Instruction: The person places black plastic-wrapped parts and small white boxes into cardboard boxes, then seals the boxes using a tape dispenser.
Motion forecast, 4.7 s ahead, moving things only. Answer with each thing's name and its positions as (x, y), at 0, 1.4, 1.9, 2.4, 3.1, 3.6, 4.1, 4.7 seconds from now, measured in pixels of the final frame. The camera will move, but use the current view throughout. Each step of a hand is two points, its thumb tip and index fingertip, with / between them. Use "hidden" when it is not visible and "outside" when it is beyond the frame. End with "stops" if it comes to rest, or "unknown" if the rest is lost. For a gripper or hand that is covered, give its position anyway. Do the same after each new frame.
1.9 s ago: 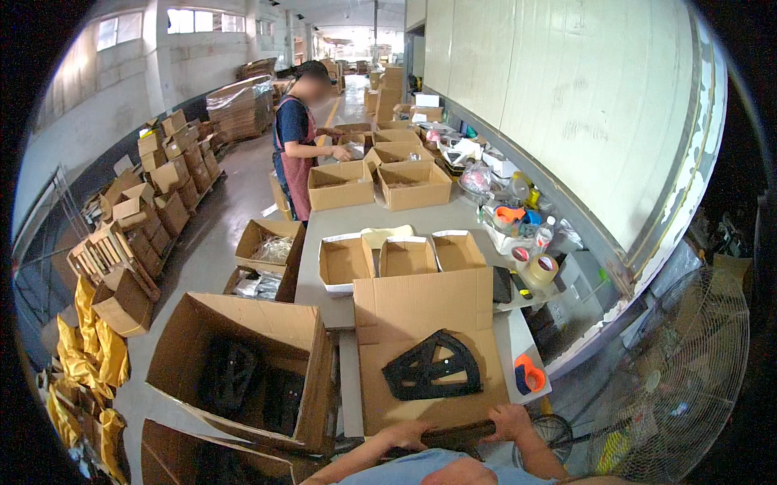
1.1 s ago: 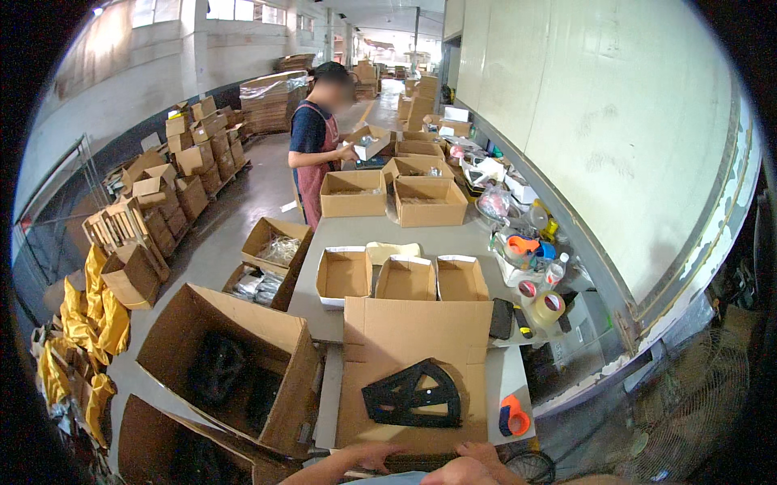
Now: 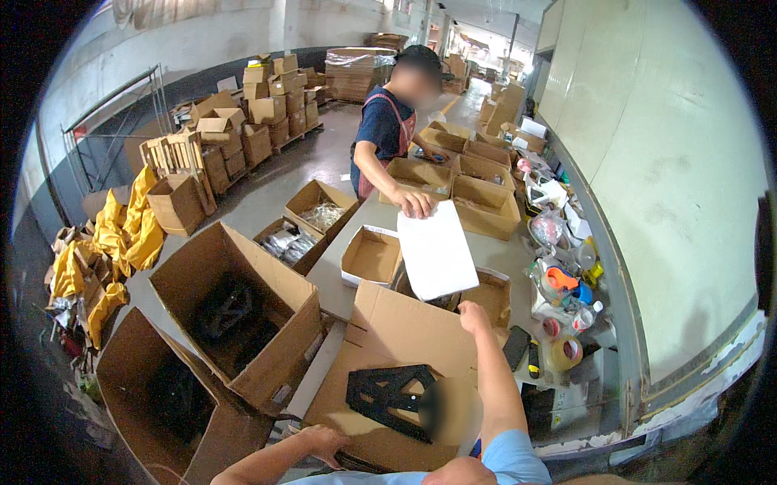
flat brown cardboard box: (398, 390) (394, 397) (378, 411) stops
white cardboard tray: (425, 289) (438, 267) (422, 352) (414, 363) (437, 276) (428, 281) stops
black plastic fan-shaped frames: (227, 312) (227, 312) (227, 312) (227, 312) (227, 312) (227, 311) (230, 298) (268, 287)
clear bags of small parts: hidden (438, 263) (422, 360) (396, 399) (384, 397) (384, 397) (384, 397) (378, 390)
left hand: (338, 470)/(344, 448) (339, 471)/(346, 451) (379, 420)/(363, 382) (377, 433)/(389, 404) (270, 320)/(266, 302) (242, 329)/(243, 318) (233, 307)/(236, 288) (247, 305)/(244, 294)
right hand: (464, 309)/(464, 307) (465, 291)/(465, 281) (483, 359)/(477, 338) (465, 386)/(460, 370) (465, 283)/(466, 284) (444, 379)/(452, 368) (426, 410)/(431, 405) (393, 395)/(398, 385)

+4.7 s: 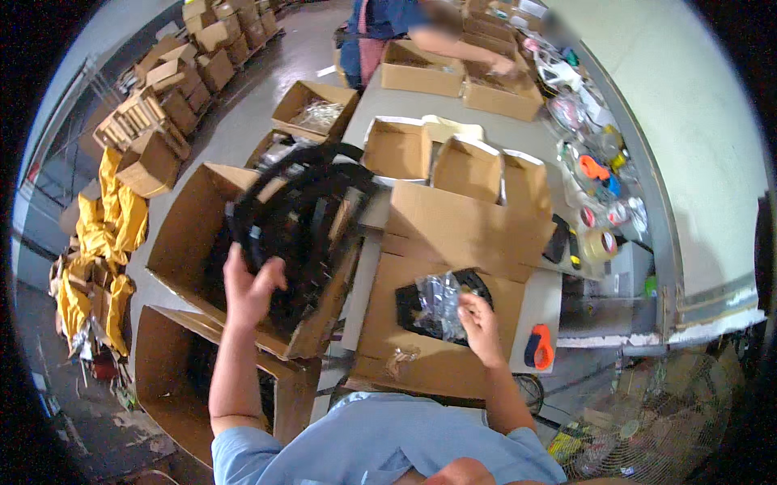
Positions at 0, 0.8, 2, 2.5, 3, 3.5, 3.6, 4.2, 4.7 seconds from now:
orange and blue tape dispenser: (539, 348) (539, 348) (539, 348) (539, 348) (539, 348) (536, 346) (538, 347) (471, 293) (449, 400)
black plastic fan-shaped frames: (300, 224) (445, 309) (455, 305) hidden hidden hidden hidden hidden hidden
left hand: (284, 259)/(274, 246) (407, 409)/(412, 397) (426, 335)/(422, 332) (427, 355)/(434, 330) (432, 351)/(437, 322) (429, 350)/(435, 324) (431, 350)/(436, 324) (437, 344)/(444, 321) (439, 344)/(444, 321)
right hand: (465, 310)/(465, 297) (450, 287)/(449, 269) (473, 300)/(488, 264) unknown

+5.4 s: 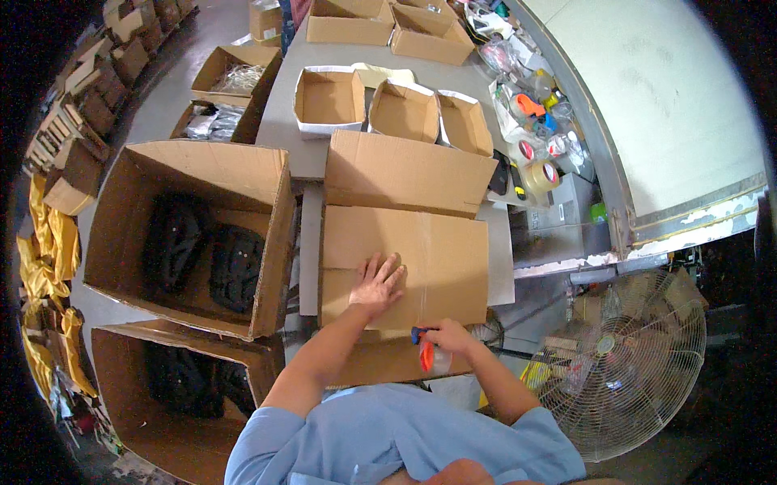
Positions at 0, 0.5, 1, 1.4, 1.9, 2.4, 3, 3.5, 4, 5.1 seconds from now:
flat brown cardboard box: (406, 268) (406, 259) (400, 266) (396, 265) (379, 272) (395, 275) (396, 276) (399, 277) (395, 282) (400, 274)
orange and blue tape dispenser: (426, 348) (438, 359) (452, 285) (452, 285) (452, 285) (452, 285) (453, 279) (385, 259) (363, 262) (399, 280)
left hand: (401, 293)/(401, 267) (403, 286)/(403, 259) (424, 321)/(426, 296) (415, 319)/(428, 297) (323, 310)/(294, 314) (339, 303)/(335, 310) (345, 265)/(329, 266) (343, 268)/(338, 267) (327, 257)/(337, 254) (346, 269)/(336, 269)
right hand: (426, 338)/(419, 330) (439, 346)/(436, 342) (415, 289)/(428, 263) (400, 209)/(408, 205) (337, 214)/(327, 207) (329, 216)/(337, 208) (443, 299)/(445, 276) (396, 286)/(402, 263) (380, 281)/(370, 260) (424, 292)/(403, 270)

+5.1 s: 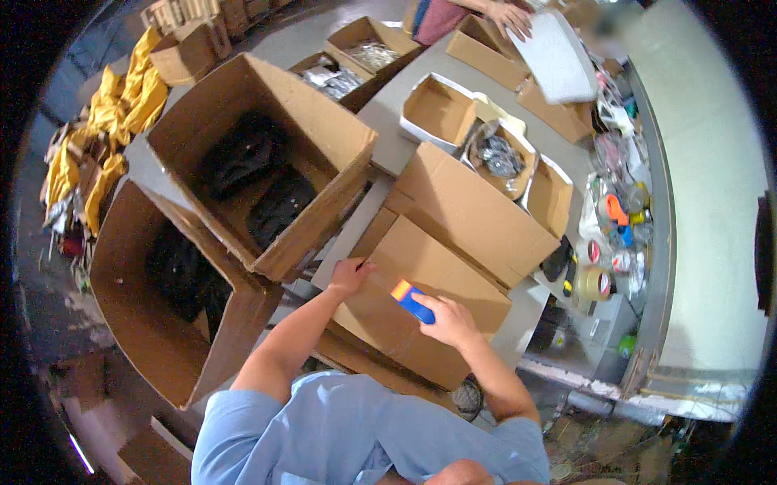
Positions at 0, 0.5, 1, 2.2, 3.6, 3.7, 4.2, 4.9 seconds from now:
flat brown cardboard box: (419, 299) (438, 319) (462, 336) (444, 326) (433, 315) (440, 318) (450, 321) (430, 313)
orange and blue tape dispenser: (414, 303) (468, 340) (468, 340) (468, 340) (465, 341) (475, 347) (479, 354) (513, 343)
left hand: (375, 267)/(366, 262) (359, 315)/(341, 305) (487, 302)/(502, 288) (490, 304)/(474, 289) (441, 323)/(441, 324) (446, 326)/(445, 327) (447, 334)/(451, 336) (423, 331)/(433, 305)
right hand: (430, 327)/(422, 297) (464, 369)/(501, 352) (437, 375)/(462, 385) (429, 335)/(430, 345) (459, 344)/(461, 344) (472, 350)/(472, 351) (473, 355)/(480, 356) (491, 352)/(504, 350)

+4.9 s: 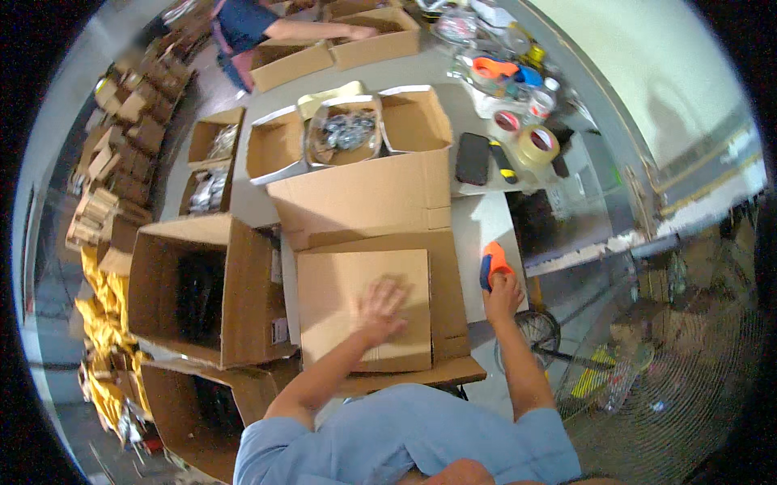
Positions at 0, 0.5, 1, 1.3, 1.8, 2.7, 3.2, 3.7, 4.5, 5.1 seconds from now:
flat brown cardboard box: (365, 310) (349, 312) (275, 450) (275, 468) (289, 457) (387, 339) (510, 272) (519, 266) stops
orange and blue tape dispenser: (494, 268) (494, 276) (494, 276) (494, 276) (494, 276) (498, 263) (532, 270) (532, 277) (534, 270) (534, 270)
black plastic fan-shaped frames: hidden (220, 389) (220, 389) (220, 389) (220, 389) (220, 389) (220, 389) (220, 389) (220, 389) (235, 381)
left hand: (401, 320)/(394, 292) (302, 304)/(305, 297) (248, 450)/(245, 425) outside/(255, 475) (237, 464)/(251, 445) (358, 363)/(332, 333) (480, 274)/(462, 257) (414, 337)/(404, 315) (250, 426)/(251, 425) (249, 398)/(252, 405)
right hand: (485, 289)/(498, 278) (435, 295)/(423, 293) (355, 365)/(347, 363) (345, 373)/(342, 375) (383, 385)/(370, 385) (493, 280)/(489, 276) (523, 294)/(521, 286) (516, 309)/(518, 298) (400, 325)/(395, 316) (393, 356)/(394, 347)

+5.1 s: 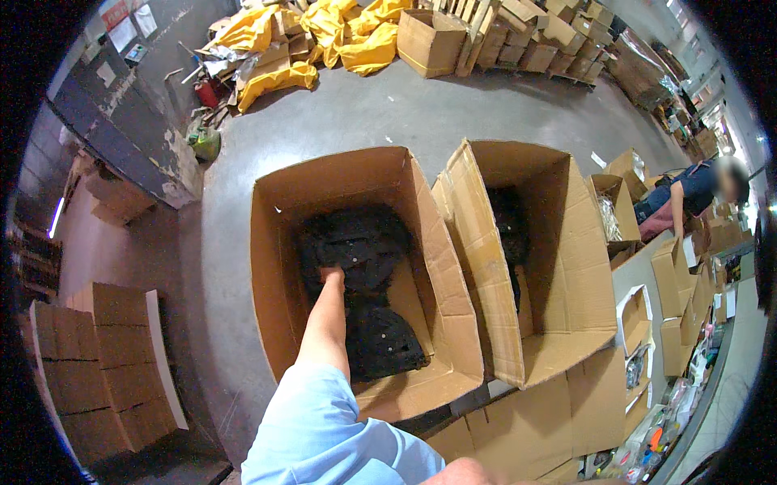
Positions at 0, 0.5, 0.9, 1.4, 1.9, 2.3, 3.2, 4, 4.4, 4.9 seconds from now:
white cardboard tray: (636, 370) (636, 370) (636, 370) (636, 370) (633, 368) (627, 359) (582, 429) (650, 375) (641, 364) (641, 364)
black plastic fan-shaped frames: (356, 246) (359, 244) (359, 214) (540, 432) (524, 425) (520, 424) (531, 428) stops
clear bags of small parts: (634, 370) (634, 370) (634, 370) (634, 370) (634, 368) (630, 360) (572, 436) (553, 434) (550, 431) (542, 427)
left hand: (335, 264)/(324, 265) (341, 258)/(329, 264) (321, 246)/(314, 239) (540, 412)/(538, 406) (505, 437)/(514, 395) (505, 440)/(509, 395) (531, 437)/(548, 394) (531, 445)/(556, 426) (576, 301)/(585, 287) (485, 288)/(478, 277)
right hand: (488, 459)/(492, 455) (501, 446)/(505, 440) (496, 452)/(500, 447) (522, 477)/(525, 473) (624, 395)/(620, 398) (621, 387)/(622, 383) (586, 462)/(590, 459) (640, 409)/(640, 410) (551, 421)/(567, 410) (518, 428)/(534, 420)

